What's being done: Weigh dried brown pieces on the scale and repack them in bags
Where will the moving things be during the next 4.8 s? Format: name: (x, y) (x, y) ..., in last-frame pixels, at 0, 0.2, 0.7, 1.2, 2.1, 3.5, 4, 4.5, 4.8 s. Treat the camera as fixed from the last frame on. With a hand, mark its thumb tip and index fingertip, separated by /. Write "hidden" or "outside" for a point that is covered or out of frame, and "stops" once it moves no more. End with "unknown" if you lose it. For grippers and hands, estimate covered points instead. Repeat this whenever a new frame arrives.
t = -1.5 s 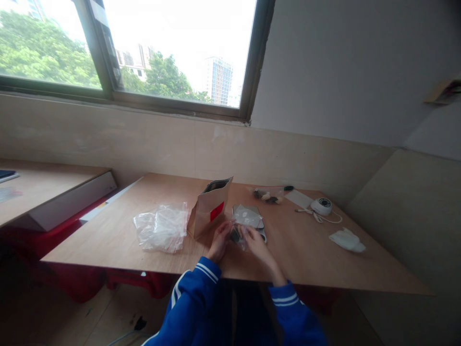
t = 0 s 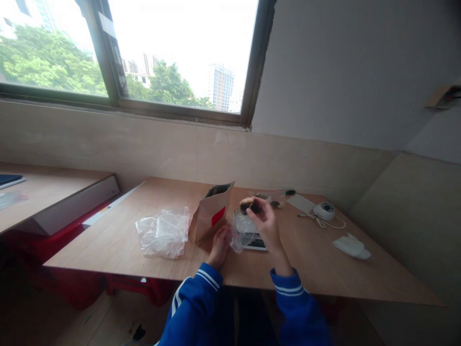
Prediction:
clear zip bag: (241, 234) (239, 235) (238, 236) (238, 237) (243, 245) (171, 233) (168, 229) stops
bunch of dried brown pieces: (249, 205) (235, 183) (221, 187) hidden hidden hidden hidden hidden hidden
left hand: (228, 227)/(229, 226) (228, 228)/(229, 227) (228, 228)/(229, 227) (228, 227)/(229, 227) (233, 233)/(235, 229) (157, 217)/(163, 220) (163, 217)/(160, 216) (171, 236)/(171, 227) (164, 224)/(166, 223)
right hand: (249, 209)/(253, 199) (232, 185)/(237, 176) (223, 190)/(222, 183) (226, 191)/(223, 184) (252, 240)/(250, 240) (267, 234)/(262, 233) (268, 212)/(265, 203) (263, 208)/(272, 197) (262, 207)/(269, 201)

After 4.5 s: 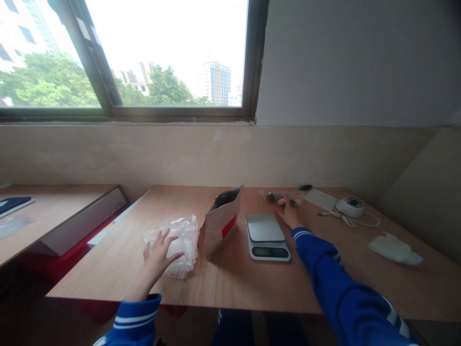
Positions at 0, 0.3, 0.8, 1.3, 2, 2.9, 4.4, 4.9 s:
clear zip bag: (287, 202) (289, 205) (298, 218) (268, 317) (273, 332) (286, 308) (263, 265) (254, 263)
bunch of dried brown and pale pieces: (291, 203) (292, 205) (294, 225) (264, 301) hidden hidden (254, 256) (252, 253)
left hand: (179, 251)/(178, 240) (167, 242)/(170, 239) (230, 257)/(232, 252) (253, 274)/(246, 288) (256, 275)/(244, 289) (267, 279)/(266, 291) (245, 235)/(257, 237) (237, 236)/(242, 232)
right hand: (278, 209)/(287, 195) (276, 208)/(283, 200) (291, 231)/(289, 221) (270, 320)/(255, 310) (256, 296)/(251, 293) (268, 279)/(265, 281) (298, 271)/(294, 259) (254, 252)/(242, 234)

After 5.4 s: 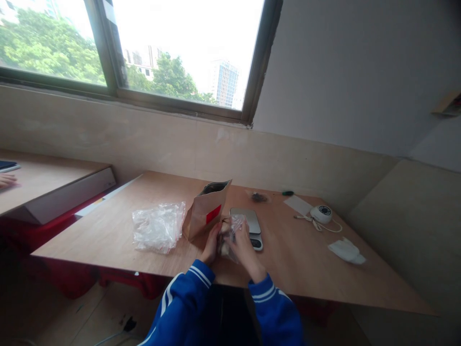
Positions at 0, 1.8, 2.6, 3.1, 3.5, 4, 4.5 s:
bunch of dried brown and pale pieces: (229, 236) (212, 181) (216, 181) (218, 185) (214, 187) (215, 190) (209, 191)
right hand: (227, 237)/(229, 218) (217, 187)/(218, 177) (225, 188)/(219, 178) (218, 191)/(219, 175) (215, 190)/(214, 173) (220, 186)/(217, 181) (217, 184)/(211, 188)

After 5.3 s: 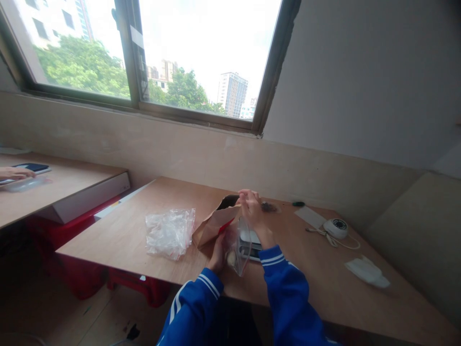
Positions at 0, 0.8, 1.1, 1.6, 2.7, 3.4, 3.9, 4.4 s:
clear zip bag: (238, 248) (237, 247) (240, 246) (236, 247) (235, 252) (238, 254) (240, 242) (249, 255)
pale dried slice: (231, 259) (231, 259) (233, 257) (230, 256) (236, 198) stops
left hand: (227, 230)/(234, 227) (226, 230)/(233, 229) (227, 230)/(233, 229) (228, 230)/(234, 232) (229, 229)/(235, 232) (228, 231)/(234, 231) (227, 231)/(230, 227) (234, 236)/(238, 234)
right hand: (241, 195)/(234, 208) (247, 196)/(243, 195) (254, 233)/(251, 233) (234, 265)/(227, 243) (238, 202)/(243, 190) (232, 215)/(237, 195) (247, 225)/(248, 222) (266, 247)/(261, 246)

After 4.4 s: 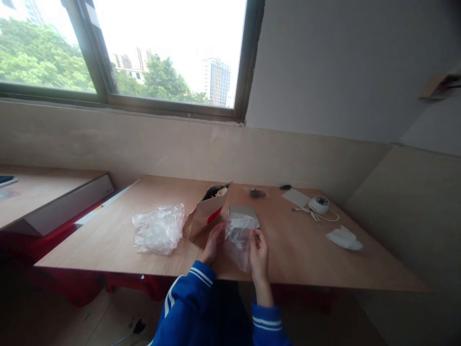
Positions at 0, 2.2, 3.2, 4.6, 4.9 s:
clear zip bag: (238, 240) (154, 222) stops
clear zip bag: (256, 193) (256, 193) (253, 192) (234, 245) (231, 258)
bunch of dried brown strips: (256, 193) (256, 193) (253, 193) (229, 247) (235, 253)
left hand: (223, 225)/(227, 223) (181, 233)/(185, 216) (181, 242)/(188, 223) (235, 263)/(242, 262) (236, 260)/(236, 270)
right hand: (252, 230)/(249, 230) (200, 229)/(200, 227) (254, 196)/(255, 197) (248, 254)/(247, 252) (237, 259)/(235, 259)

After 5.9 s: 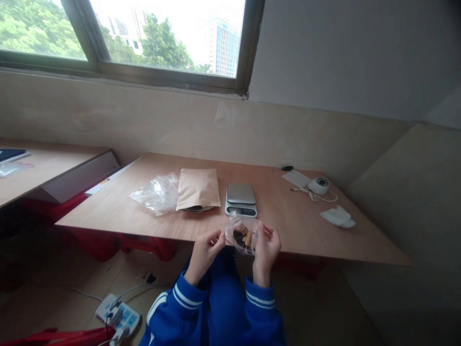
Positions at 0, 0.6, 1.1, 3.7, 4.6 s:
clear zip bag: (243, 235) (280, 223) (287, 235) (281, 216) (281, 216)
bunch of dried brown strips: (243, 237) (273, 227) (279, 233) (302, 192) (210, 171)
left hand: (224, 233)/(219, 249) (182, 215)/(188, 199) (184, 206)/(188, 200) (193, 177)/(195, 171) (200, 188)/(202, 180)
right hand: (260, 222)/(261, 226) (288, 212)/(294, 211) (289, 223)/(293, 220) (296, 192)/(295, 192) (217, 176)/(209, 168)

